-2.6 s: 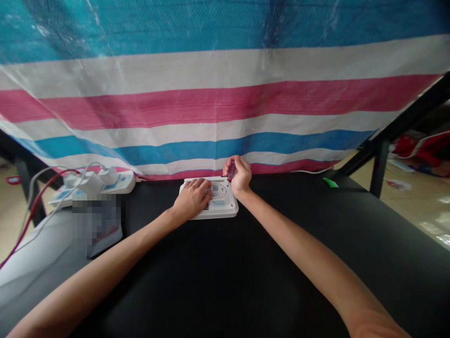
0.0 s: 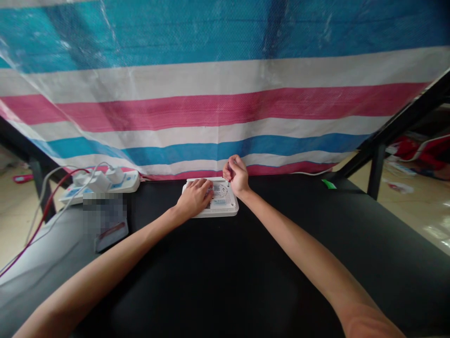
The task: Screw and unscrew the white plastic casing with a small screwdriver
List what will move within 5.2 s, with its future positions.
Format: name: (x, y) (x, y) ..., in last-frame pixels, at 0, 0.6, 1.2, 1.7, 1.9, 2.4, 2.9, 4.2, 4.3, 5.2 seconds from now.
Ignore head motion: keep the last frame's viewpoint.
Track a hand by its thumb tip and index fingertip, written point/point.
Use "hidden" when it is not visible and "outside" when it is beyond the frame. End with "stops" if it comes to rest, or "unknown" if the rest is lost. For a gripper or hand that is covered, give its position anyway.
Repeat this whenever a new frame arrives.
small purple-handled screwdriver: (231, 173) (231, 172) (231, 172) (234, 170) (235, 170) (239, 166) (231, 171) stops
right hand: (228, 158)/(231, 164) (225, 161)/(230, 163) (229, 160)/(230, 165) (239, 156)/(234, 171) (239, 156)/(234, 171) (247, 149)/(240, 167) (233, 158)/(232, 166) (235, 155)/(233, 163) (237, 154)/(230, 164) (230, 158)/(232, 163)

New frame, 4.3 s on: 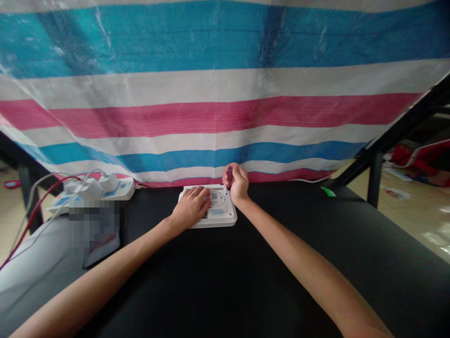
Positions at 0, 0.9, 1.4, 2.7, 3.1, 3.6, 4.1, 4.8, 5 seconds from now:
small purple-handled screwdriver: (230, 179) (231, 179) (230, 178) (232, 178) (235, 175) (238, 172) (237, 174) stops
left hand: (210, 200)/(210, 197) (211, 199)/(210, 197) (211, 199)/(210, 197) (210, 199)/(210, 197) (210, 199)/(210, 197) (213, 200)/(215, 196) (217, 201)/(216, 209) unknown
right hand: (235, 162)/(228, 172) (228, 165)/(230, 170) (231, 165)/(229, 172) (239, 162)/(233, 184) (243, 155)/(236, 179) (250, 150)/(242, 176) (249, 150)/(242, 179) (244, 153)/(241, 177) (242, 154)/(239, 178)

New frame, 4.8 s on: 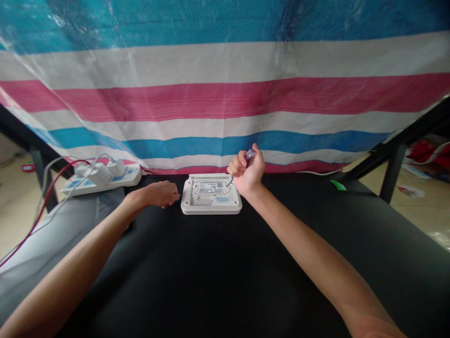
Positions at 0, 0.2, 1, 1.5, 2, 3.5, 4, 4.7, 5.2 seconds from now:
small purple-handled screwdriver: (243, 162) (242, 164) (243, 163) (243, 178) (238, 188) (238, 189) stops
right hand: (253, 141)/(248, 166) (251, 142)/(246, 167) (252, 137)/(247, 165) (248, 158)/(247, 186) (233, 175)/(236, 186) (235, 191)/(231, 189) (239, 188)/(237, 193) (235, 184)/(238, 188) (237, 191)/(236, 192)

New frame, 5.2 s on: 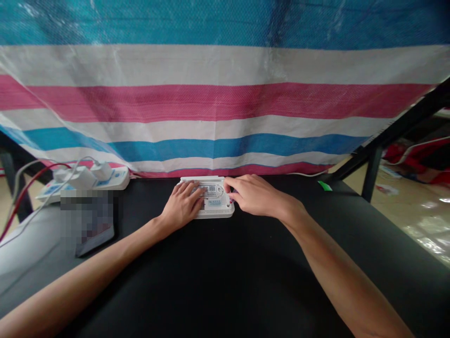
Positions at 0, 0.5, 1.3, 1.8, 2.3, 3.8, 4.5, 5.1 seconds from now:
right hand: (230, 194)/(228, 194) (232, 191)/(228, 190) (230, 185)/(229, 189) (231, 185)/(227, 186) (231, 188)/(227, 189) (230, 185)/(223, 189) (230, 184)/(219, 184) (229, 185)/(217, 182)

